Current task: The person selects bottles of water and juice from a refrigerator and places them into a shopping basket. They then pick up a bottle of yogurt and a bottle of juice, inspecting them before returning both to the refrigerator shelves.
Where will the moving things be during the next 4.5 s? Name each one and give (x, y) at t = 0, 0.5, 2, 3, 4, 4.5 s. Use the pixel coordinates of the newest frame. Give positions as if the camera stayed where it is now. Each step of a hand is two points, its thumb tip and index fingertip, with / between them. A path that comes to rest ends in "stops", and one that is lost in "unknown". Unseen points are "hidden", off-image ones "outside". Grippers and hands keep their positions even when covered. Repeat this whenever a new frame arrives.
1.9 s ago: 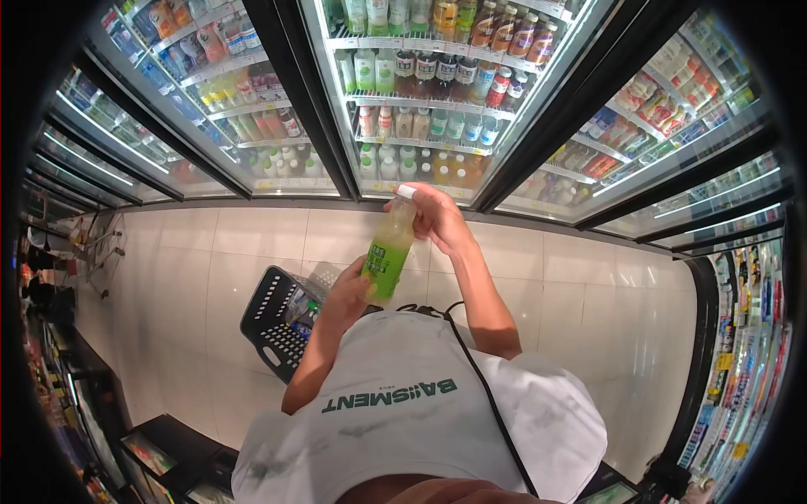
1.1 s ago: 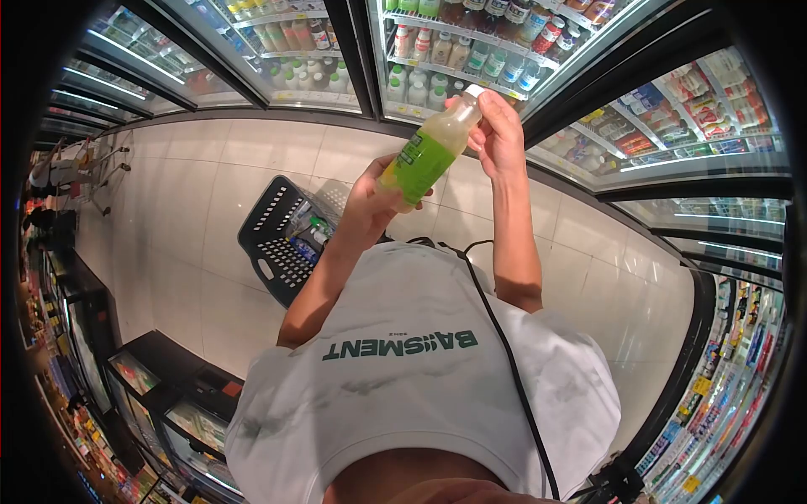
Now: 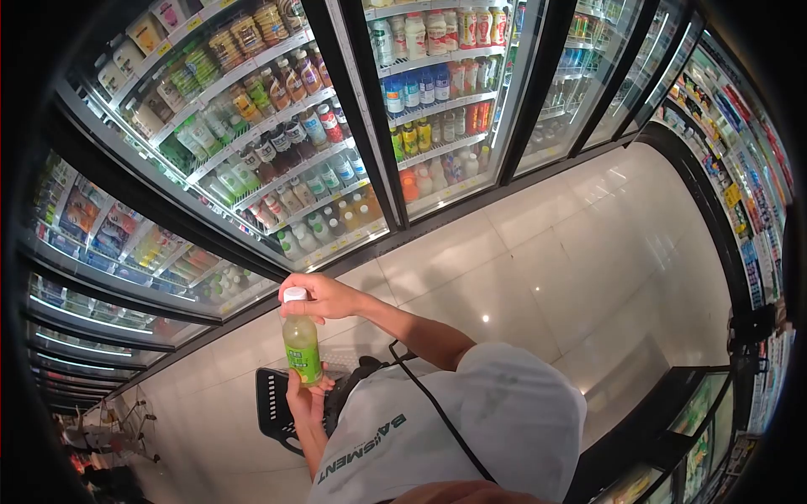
green-label juice bottle with white cap: (300, 339) (308, 377) (346, 315) (230, 318) (224, 356) (207, 359)
dark plastic shopping basket: (285, 406) (285, 406) (285, 406) (285, 406) (264, 427) (249, 431)
left hand: (286, 367)/(308, 356) (292, 399)/(327, 385) (362, 338)/(360, 319) (264, 401)/(265, 404) (272, 472)/(273, 472) (239, 477)/(240, 479)
right hand: (288, 309)/(283, 300) (292, 350)/(285, 339) (317, 271)/(311, 278) (217, 312)/(221, 300) (206, 339)/(213, 329) (190, 344)/(198, 334)

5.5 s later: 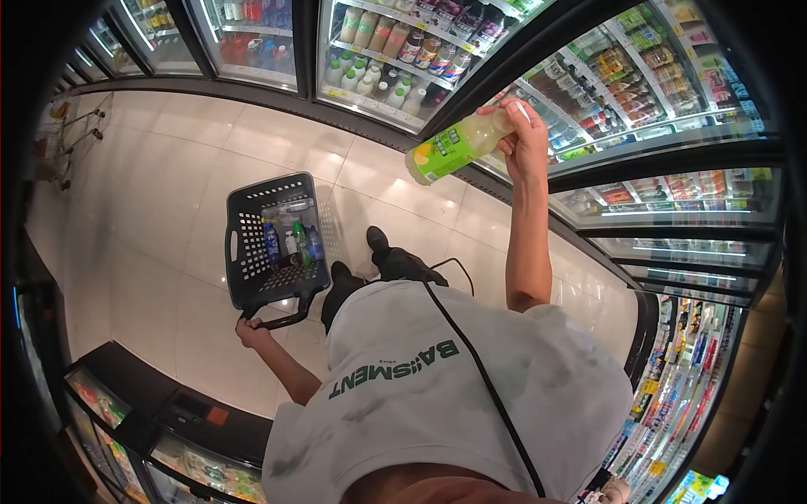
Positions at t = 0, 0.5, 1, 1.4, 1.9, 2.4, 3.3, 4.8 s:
green-label juice bottle with white cap: (459, 145) (484, 128) (466, 107) (403, 86) (241, 62) (227, 70) outside outside
dark plastic shopping basket: (276, 246) (273, 245) (257, 245) (257, 245) (257, 245) (257, 245) (257, 245) hidden
black-framed glass refrigerator door: (414, 38) (414, 38) (414, 38) (414, 38) outside outside outside hidden
left hand: (240, 319)/(242, 323) (251, 324)/(254, 327) (236, 214)/(212, 215) (416, 109)/(399, 75) (261, 59)/(246, 52) (247, 65)/(233, 58) outside outside
right hand: (510, 103)/(501, 104) (533, 94)/(525, 90) (483, 84)/(484, 76) (408, 55)/(407, 44) outside outside outside unknown

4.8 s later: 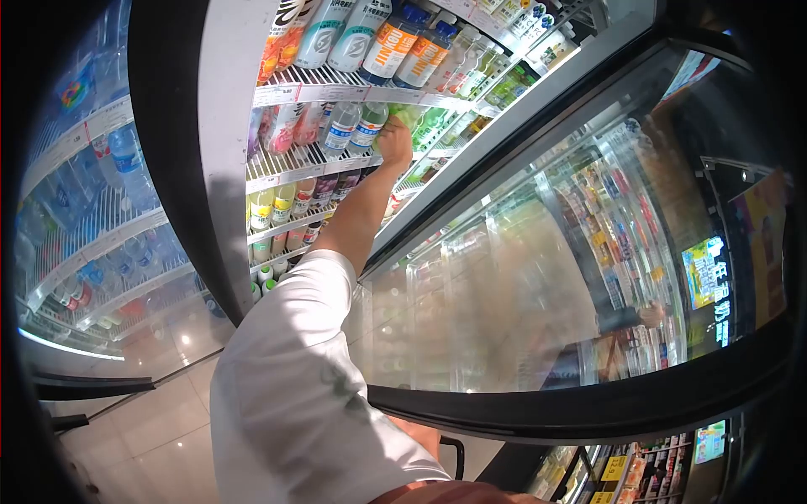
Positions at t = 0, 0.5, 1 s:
left hand: (394, 124)/(390, 121) (401, 129)/(399, 112) (396, 166)/(397, 152)

